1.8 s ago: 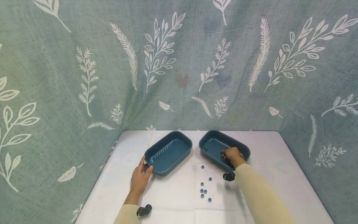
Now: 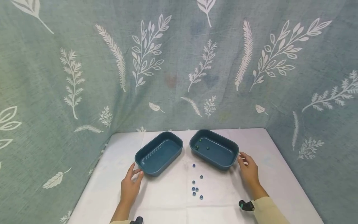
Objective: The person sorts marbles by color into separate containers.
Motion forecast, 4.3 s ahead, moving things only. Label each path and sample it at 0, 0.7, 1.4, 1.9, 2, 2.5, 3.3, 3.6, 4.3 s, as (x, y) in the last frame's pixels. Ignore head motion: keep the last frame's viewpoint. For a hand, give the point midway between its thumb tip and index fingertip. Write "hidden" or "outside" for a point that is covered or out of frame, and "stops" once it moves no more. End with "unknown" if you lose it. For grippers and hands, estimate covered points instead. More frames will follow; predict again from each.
left hand: (133, 166) (155, 170) (176, 168) (182, 165) (183, 164) (185, 163) (189, 164) (188, 164) (185, 161)

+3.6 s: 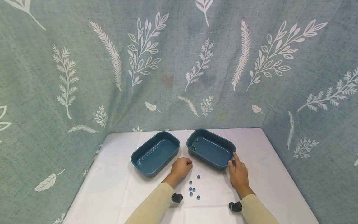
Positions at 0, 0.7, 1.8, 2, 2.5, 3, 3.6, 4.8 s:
dark blue glass marble: (191, 164) (187, 161) hidden hidden hidden hidden hidden (163, 152)
left hand: (185, 164) (182, 161) (169, 153) (166, 149) (160, 145) (158, 147) (158, 150) (158, 146)

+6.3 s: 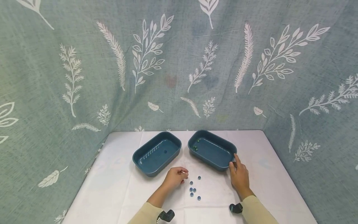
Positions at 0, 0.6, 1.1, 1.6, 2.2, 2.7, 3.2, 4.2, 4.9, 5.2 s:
blue glass marble: (191, 182) (191, 182) (192, 182) (191, 180) (188, 177) (182, 171) (174, 161) hidden hidden hidden
left hand: (181, 173) (185, 179) (186, 182) (185, 179) (182, 173) (176, 167) (169, 158) (157, 149) (157, 152) (157, 153)

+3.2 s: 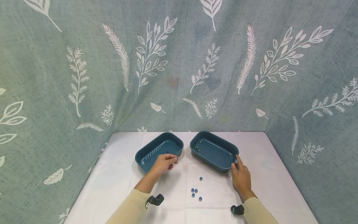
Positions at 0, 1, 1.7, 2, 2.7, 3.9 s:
left hand: (171, 158) (159, 149) (159, 152) (159, 153) (159, 154) (165, 152)

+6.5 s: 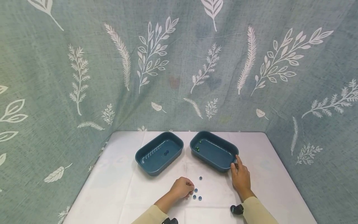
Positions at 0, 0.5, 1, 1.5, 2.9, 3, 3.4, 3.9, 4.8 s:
blue glass marble: (191, 192) (190, 191) (189, 188) (186, 181) (167, 159) (167, 158) hidden hidden hidden
left hand: (187, 187) (185, 186) (183, 182) (180, 177) (162, 155) (161, 153) (158, 152) stops

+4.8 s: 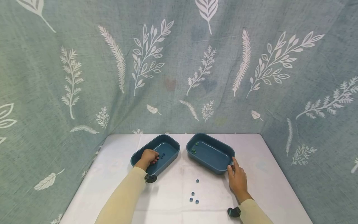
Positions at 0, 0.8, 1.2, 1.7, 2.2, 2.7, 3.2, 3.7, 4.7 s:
left hand: (152, 154) (152, 150) (156, 150) (162, 155) (167, 165) (173, 179) (180, 189) (184, 195) (186, 198)

